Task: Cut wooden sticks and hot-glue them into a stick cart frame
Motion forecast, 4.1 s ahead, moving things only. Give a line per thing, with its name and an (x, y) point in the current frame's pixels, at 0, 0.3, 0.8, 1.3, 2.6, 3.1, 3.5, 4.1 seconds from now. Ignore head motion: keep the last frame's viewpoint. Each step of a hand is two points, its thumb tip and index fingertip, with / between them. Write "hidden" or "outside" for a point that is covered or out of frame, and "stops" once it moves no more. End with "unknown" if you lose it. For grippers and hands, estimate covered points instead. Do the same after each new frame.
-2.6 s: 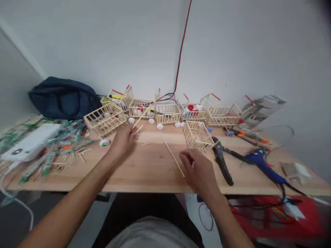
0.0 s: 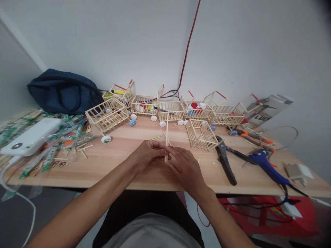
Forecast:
black hand cutter: (224, 158) (224, 158) (224, 158) (224, 158) hidden (203, 189) (201, 188) (200, 184)
small bunch of wooden sticks: (167, 141) (167, 136) (173, 139) (169, 138) (166, 145) (172, 153) (176, 164) (174, 169)
left hand: (172, 153)/(170, 154) (174, 148)/(170, 151) (178, 149)/(178, 152) (175, 146)/(173, 149) (168, 151)/(167, 154) (176, 160)/(175, 163) (180, 169)/(178, 173) (179, 169)/(182, 172)
right hand: (167, 161)/(164, 148) (172, 158)/(168, 158) (172, 164)/(166, 170) (201, 159)/(201, 154) unknown

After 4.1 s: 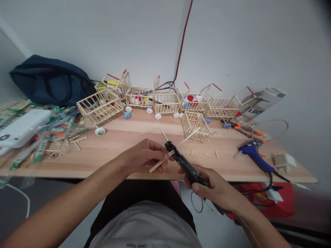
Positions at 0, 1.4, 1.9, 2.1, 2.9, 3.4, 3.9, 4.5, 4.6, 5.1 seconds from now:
black hand cutter: (187, 167) (173, 151) (171, 149) (171, 150) (170, 149) (172, 145) (169, 145) stops
small bunch of wooden sticks: (167, 158) (160, 142) (159, 140) (158, 141) (160, 139) (161, 138) (159, 135) (158, 136) stops
left hand: (172, 158)/(174, 161) (160, 147)/(162, 149) (159, 145)/(160, 147) (159, 146)/(160, 148) (159, 146)/(159, 148) (162, 143)/(162, 145) (160, 142)/(160, 145) (159, 141)/(159, 145) stops
right hand: (190, 185)/(182, 180) (173, 161)/(178, 167) (172, 158)/(179, 163) (174, 159)/(179, 163) (174, 159)/(178, 161) (175, 155)/(179, 160) (171, 154)/(175, 159) stops

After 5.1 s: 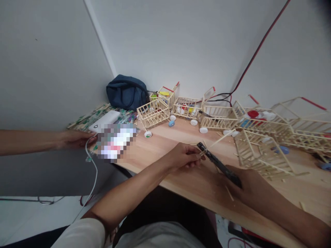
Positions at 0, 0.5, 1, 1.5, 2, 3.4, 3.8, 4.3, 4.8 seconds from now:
black hand cutter: (219, 165) (218, 166) (219, 164) (216, 162) (218, 162) (210, 161) (210, 160) (253, 137) (255, 141)
small bunch of wooden sticks: (206, 150) (205, 151) (205, 150) (202, 149) (209, 149) (201, 149) (192, 157) (196, 134) hidden
left hand: (206, 157)/(205, 161) (206, 158)/(205, 162) (206, 159)/(204, 162) (204, 155)/(205, 160) (207, 157)/(204, 160) (202, 160)/(198, 162) (198, 160)/(196, 161) (198, 134)/(198, 137) (199, 133)/(203, 134)
right hand: (221, 176)/(224, 184) (220, 177)/(226, 186) (222, 176)/(227, 182) (219, 172)/(225, 179) (223, 172)/(227, 180) (217, 171)/(224, 180) (218, 171)/(225, 180) (239, 149)/(240, 167) (238, 149)/(233, 161)

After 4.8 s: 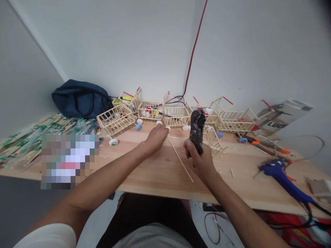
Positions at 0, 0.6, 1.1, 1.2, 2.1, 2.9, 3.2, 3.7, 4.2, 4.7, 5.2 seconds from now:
black hand cutter: (197, 134) (169, 133) (169, 133) (169, 133) (186, 127) (181, 127) (177, 129) (182, 128) (177, 130) (186, 127) (193, 126)
small bunch of wooden sticks: hidden hidden hidden hidden (163, 142) (164, 154) (165, 154) (165, 150) (164, 153) (171, 147) (175, 145)
left hand: (163, 133)/(166, 134) (155, 140)/(154, 142) (159, 141)/(160, 144) (158, 140)/(160, 143) (161, 147)/(161, 150) (173, 148)/(174, 156) (174, 149)/(174, 157) (174, 147)/(175, 153) (174, 150)/(175, 157) (176, 153)/(177, 158) (176, 156)/(169, 165)
right hand: (187, 142)/(187, 152) (164, 144)/(171, 153) (160, 145)/(167, 152) (161, 144)/(166, 151) (175, 135)/(175, 135) (171, 140)/(173, 142) (168, 142)/(171, 146) (170, 139)/(174, 145) (168, 143)/(175, 149) (173, 138)/(179, 146) (177, 135)/(181, 139)

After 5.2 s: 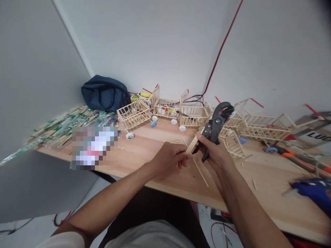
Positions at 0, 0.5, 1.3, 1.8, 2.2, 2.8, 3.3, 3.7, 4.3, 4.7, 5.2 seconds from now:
black hand cutter: (215, 127) (213, 127) (215, 126) (215, 126) (213, 125) (212, 127) (203, 159) (197, 161) (199, 163) (201, 165) (202, 164)
small bunch of wooden sticks: (192, 145) (195, 147) (194, 149) (195, 149) (192, 149) (182, 148) (175, 150) (175, 159) (176, 162) (177, 163) (178, 164)
left hand: (194, 156)/(185, 165) (193, 161)/(189, 168) (196, 161)/(195, 169) (196, 163)/(194, 170) (196, 151)/(195, 154) (191, 151)/(187, 155) (180, 155)/(177, 165) (183, 164)/(180, 169) (183, 165)/(183, 170) (185, 167)/(188, 164) (186, 168)/(190, 161)
right hand: (197, 134)/(199, 139) (197, 136)/(200, 141) (198, 135)/(200, 143) (198, 136)/(199, 144) (195, 137)/(197, 143) (202, 133)/(196, 141) (211, 168)/(209, 183) (205, 168)/(204, 184) (204, 169)/(200, 182) (206, 170)/(202, 183) (204, 174)/(209, 185)

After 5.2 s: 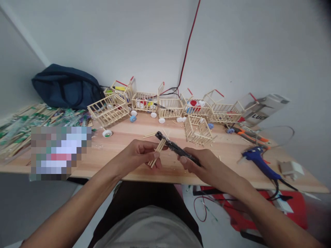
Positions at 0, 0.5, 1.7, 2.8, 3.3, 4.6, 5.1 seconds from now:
black hand cutter: (178, 149) (179, 150) (178, 149) (181, 146) (182, 141) (165, 125) (166, 126)
small bunch of wooden sticks: (157, 153) (157, 154) (160, 154) (164, 150) (160, 145) (157, 132) (153, 127)
long wooden stick: (177, 152) (177, 152) (177, 152) (177, 152) (177, 152) (161, 134) (154, 122)
left hand: (163, 155)/(168, 149) (163, 156)/(169, 150) (169, 156)/(170, 153) (171, 151)/(174, 151) (167, 146)/(167, 147) (163, 132)/(161, 134) (155, 126)/(156, 125)
right hand: (179, 157)/(185, 166) (181, 159)/(187, 168) (179, 155)/(188, 165) (180, 153)/(188, 162) (181, 148)/(188, 157) (161, 135)/(163, 138) (159, 141)/(163, 140)

